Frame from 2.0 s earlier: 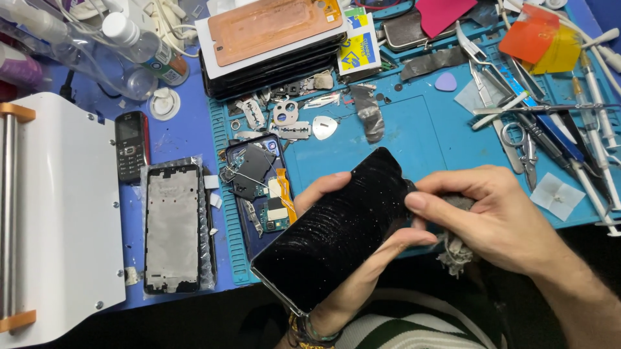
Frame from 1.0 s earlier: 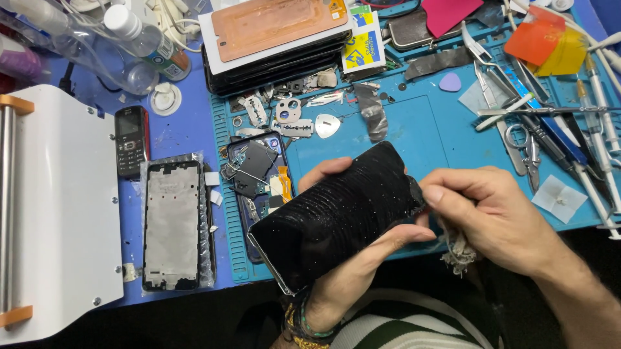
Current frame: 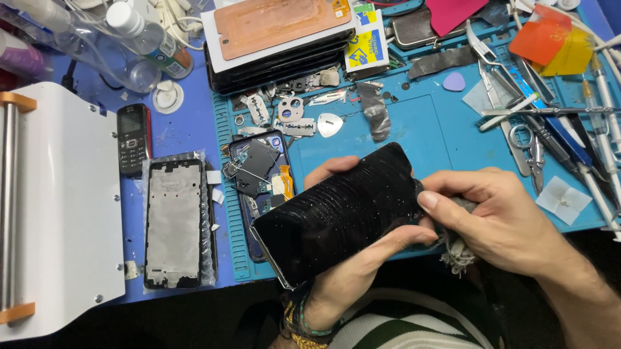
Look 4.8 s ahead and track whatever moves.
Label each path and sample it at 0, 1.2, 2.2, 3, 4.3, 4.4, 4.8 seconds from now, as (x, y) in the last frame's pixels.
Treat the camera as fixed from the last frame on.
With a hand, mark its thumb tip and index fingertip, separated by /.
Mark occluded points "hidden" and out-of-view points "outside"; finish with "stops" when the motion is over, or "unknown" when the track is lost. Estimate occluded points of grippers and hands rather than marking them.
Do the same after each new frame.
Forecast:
frayed grey cloth rag: (456, 239) (455, 242) (454, 248) (454, 252) (443, 244) stops
left hand: (426, 235)/(356, 162) (423, 237)/(351, 165) (419, 232)/(349, 166) (415, 231)/(344, 173) (420, 229)/(345, 157) (411, 217)/(344, 159) (404, 218)/(344, 159)
right hand: (427, 203)/(414, 212) (432, 197)/(421, 224) (429, 201)/(416, 224) (422, 206)/(427, 230) (421, 185)/(421, 212) (422, 185)/(413, 208) (431, 196)/(412, 208)

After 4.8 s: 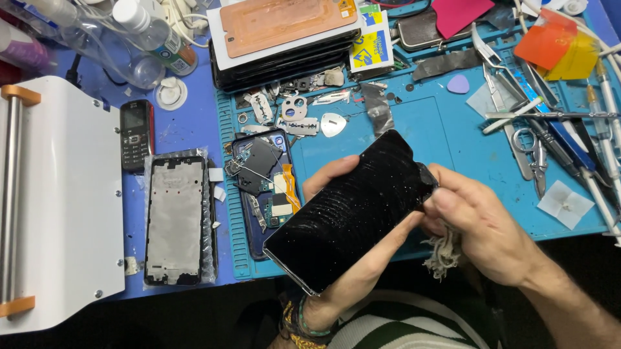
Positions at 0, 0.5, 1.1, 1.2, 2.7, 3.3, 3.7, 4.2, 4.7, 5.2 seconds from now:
right hand: (435, 196)/(415, 208) (423, 195)/(408, 203) (434, 192)/(419, 212) (437, 183)/(414, 209) (431, 204)/(399, 202) (427, 195)/(402, 204) (427, 189)/(408, 206) (427, 205)/(409, 204) (427, 212)/(428, 211) (450, 183)/(423, 207)

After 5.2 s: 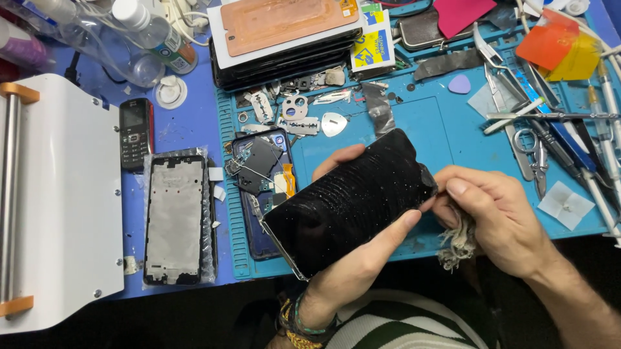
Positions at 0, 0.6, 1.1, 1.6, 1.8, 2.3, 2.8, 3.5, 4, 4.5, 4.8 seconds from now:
black phone display panel: (347, 203) (332, 194) (332, 192) (332, 196) (337, 193) (330, 195) (325, 199) (334, 200) stops
frayed grey cloth rag: (458, 238) (435, 248) (430, 249) (435, 263) (436, 267) (435, 247) (438, 260) (440, 269) (439, 264) stops
left hand: (411, 214)/(360, 147) (398, 198)/(363, 146) (391, 191)/(363, 145) (389, 193)/(370, 154) (393, 194)/(374, 152) (383, 188)/(368, 154) (378, 188)/(359, 156) (387, 191)/(376, 163) (389, 194)/(379, 164) (392, 198)/(369, 166) (397, 201)/(371, 166)
right hand: (454, 183)/(426, 207) (411, 204)/(415, 226) (412, 200)/(411, 226) (412, 214)/(416, 243) (400, 224)/(428, 250) (398, 227)/(419, 244) (423, 219)/(428, 242) (410, 222)/(427, 254) (414, 212)/(438, 256) (406, 214)/(433, 252) (415, 212)/(436, 250)

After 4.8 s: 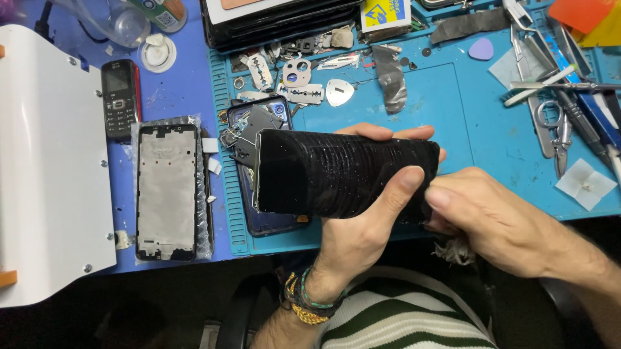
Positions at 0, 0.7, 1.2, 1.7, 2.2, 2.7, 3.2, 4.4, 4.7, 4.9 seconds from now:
black phone display panel: (345, 176) (349, 175) (349, 177) (350, 174) (350, 173) (352, 175) (332, 177) (314, 189) (309, 187) (317, 193)
frayed grey cloth rag: (455, 247) (453, 256) (457, 252) (454, 246) (450, 249) (454, 253) (456, 243) (450, 245) (447, 276) (443, 250)
left hand: (419, 180)/(389, 136) (411, 175)/(390, 138) (415, 178)/(389, 136) (419, 179)/(389, 135) (414, 175)/(391, 134) (415, 174)/(394, 135) (407, 174)/(363, 133) (389, 187)/(326, 145) (378, 181)/(318, 144) (405, 199)/(337, 146)
right hand: (434, 191)/(452, 232) (429, 212)/(454, 240) (439, 210)/(452, 239) (440, 197)/(454, 234) (423, 199)/(446, 230) (428, 203)/(448, 241) (443, 203)/(449, 224) (433, 182)/(415, 191) (407, 229)/(398, 206) (411, 200)/(417, 199)

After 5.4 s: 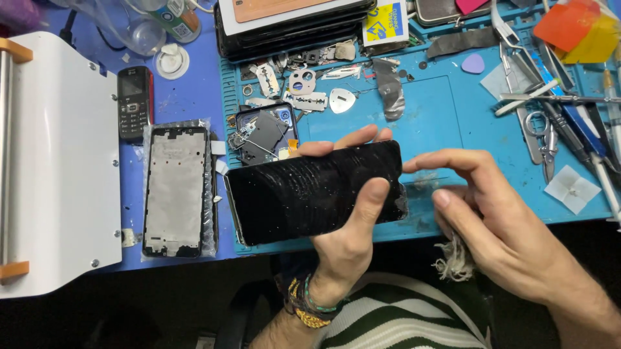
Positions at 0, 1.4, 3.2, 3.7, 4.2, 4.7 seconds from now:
black phone display panel: (315, 192) (269, 249) (526, 138) (408, 201) (423, 194) (423, 194)
frayed grey cloth rag: (455, 250) (503, 209) (591, 81) (383, 141) (614, 194) (591, 269)
left hand: (384, 186)/(333, 147) (212, 294)/(282, 163) (468, 300)/(476, 218) (406, 323)/(362, 214) (437, 234)/(418, 162) (431, 282)/(376, 200)
right hand: (443, 201)/(421, 162) (522, 163)/(524, 155) (555, 61)/(544, 57) (360, 163)/(351, 143) (602, 162)/(613, 143) (589, 296)/(610, 228)

